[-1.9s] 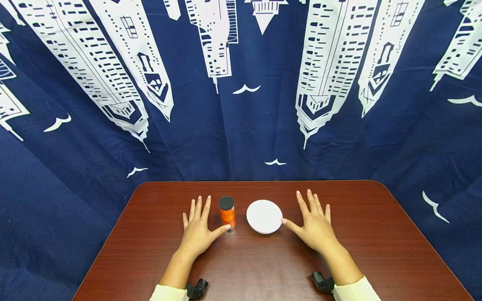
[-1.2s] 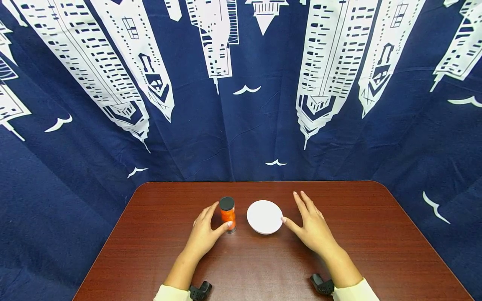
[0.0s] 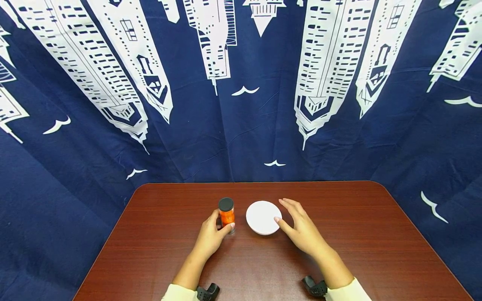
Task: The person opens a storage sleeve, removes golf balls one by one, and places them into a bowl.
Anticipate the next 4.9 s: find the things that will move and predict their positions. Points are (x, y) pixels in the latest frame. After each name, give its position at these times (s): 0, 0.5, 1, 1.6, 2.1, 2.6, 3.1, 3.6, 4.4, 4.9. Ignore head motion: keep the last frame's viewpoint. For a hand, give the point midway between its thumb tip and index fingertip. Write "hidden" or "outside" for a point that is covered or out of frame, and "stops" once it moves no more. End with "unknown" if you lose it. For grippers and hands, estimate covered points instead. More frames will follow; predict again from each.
clear plastic storage sleeve: (227, 217) (229, 217) (237, 218) (243, 223) (244, 227) (244, 228) (247, 227) (242, 221) (236, 217) (236, 216)
round black cap: (226, 204) (232, 203) (249, 206) (259, 217) (261, 220) (269, 218) (274, 215) (280, 211) (291, 209) (292, 218)
orange golf ball: (227, 215) (230, 214) (243, 212) (250, 220) (253, 224) (254, 228) (256, 224) (249, 217) (243, 212) (242, 211)
orange golf ball: (227, 221) (229, 220) (235, 218) (241, 224) (242, 227) (243, 229) (246, 228) (240, 223) (234, 218) (234, 218)
orange golf ball: hidden hidden (229, 224) (233, 229) (233, 231) (233, 231) (236, 231) (231, 227) (227, 224) (226, 224)
left hand: (236, 218) (238, 216) (245, 218) (251, 225) (253, 228) (254, 230) (256, 229) (251, 224) (244, 219) (243, 218)
right hand: (282, 210) (276, 209) (270, 211) (260, 214) (261, 219) (267, 218) (271, 217) (278, 213) (292, 208) (295, 214)

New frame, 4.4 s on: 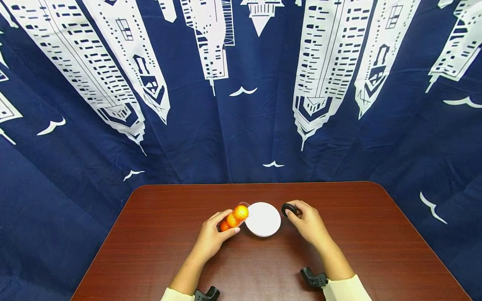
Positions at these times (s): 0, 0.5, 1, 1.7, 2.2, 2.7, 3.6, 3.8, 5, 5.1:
round black cap: (290, 210) (290, 219) (292, 223) (292, 224) (291, 225) (291, 225) hidden hidden hidden hidden
orange golf ball: (241, 213) (240, 213) (241, 212) (240, 212) (240, 212) (242, 212) (250, 214) (252, 216) (260, 220) (261, 219)
orange golf ball: (233, 220) (232, 220) (232, 220) (232, 219) (231, 218) (231, 218) (237, 216) (238, 217) (245, 218) (245, 218)
orange golf ball: (225, 226) (224, 225) (225, 226) (224, 225) (224, 224) (221, 224) (227, 219) (229, 219) (231, 216) (231, 216)
right hand: (291, 209) (294, 215) (295, 220) (295, 217) (294, 206) (287, 205) (272, 212) (268, 214) (266, 220) (266, 220)

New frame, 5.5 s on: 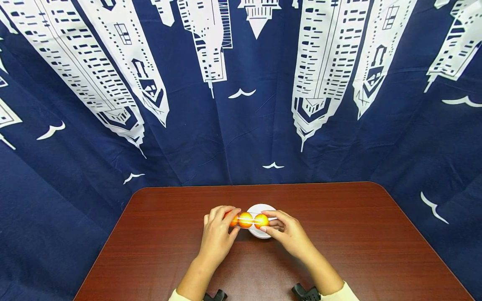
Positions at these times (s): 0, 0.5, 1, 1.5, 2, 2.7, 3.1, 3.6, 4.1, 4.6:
orange golf ball: (245, 220) (238, 221) (234, 217) stops

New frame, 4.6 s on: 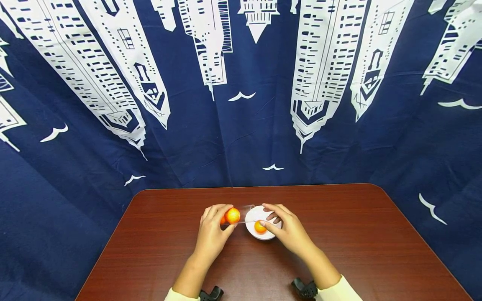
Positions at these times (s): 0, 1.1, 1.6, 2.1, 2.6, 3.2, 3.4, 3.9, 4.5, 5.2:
orange golf ball: (233, 216) (238, 218) (252, 219) (260, 221) (260, 221) (264, 218) (266, 216) (270, 214) (270, 217) (272, 221)
orange golf ball: (223, 219) (226, 216) (237, 219) (244, 219) (244, 219) (243, 219) (243, 219) (240, 215) (237, 214) (236, 213)
right hand: (267, 215) (266, 221) (265, 221) (265, 222) (266, 222) (271, 219) (272, 217) (275, 214) (275, 218) (277, 221)

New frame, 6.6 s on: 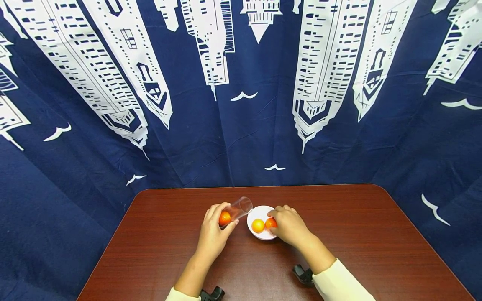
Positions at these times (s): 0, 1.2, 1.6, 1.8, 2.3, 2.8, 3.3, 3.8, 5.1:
orange golf ball: (224, 218) (223, 217) (225, 216) (226, 215) (227, 214) (228, 213) (262, 221) (262, 221) (268, 213)
right hand: (275, 224) (276, 213) (275, 213) (273, 214) (269, 216) (267, 219) (267, 220) (267, 221) (272, 214)

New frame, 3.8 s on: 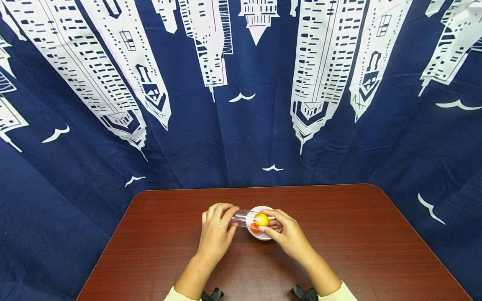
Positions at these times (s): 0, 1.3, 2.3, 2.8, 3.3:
clear plastic storage sleeve: (240, 217) (239, 217) (229, 218) (227, 222) (226, 222)
orange golf ball: (261, 221) (266, 213) (264, 225) (264, 228) (262, 230)
left hand: (243, 217) (243, 219) (237, 220) stops

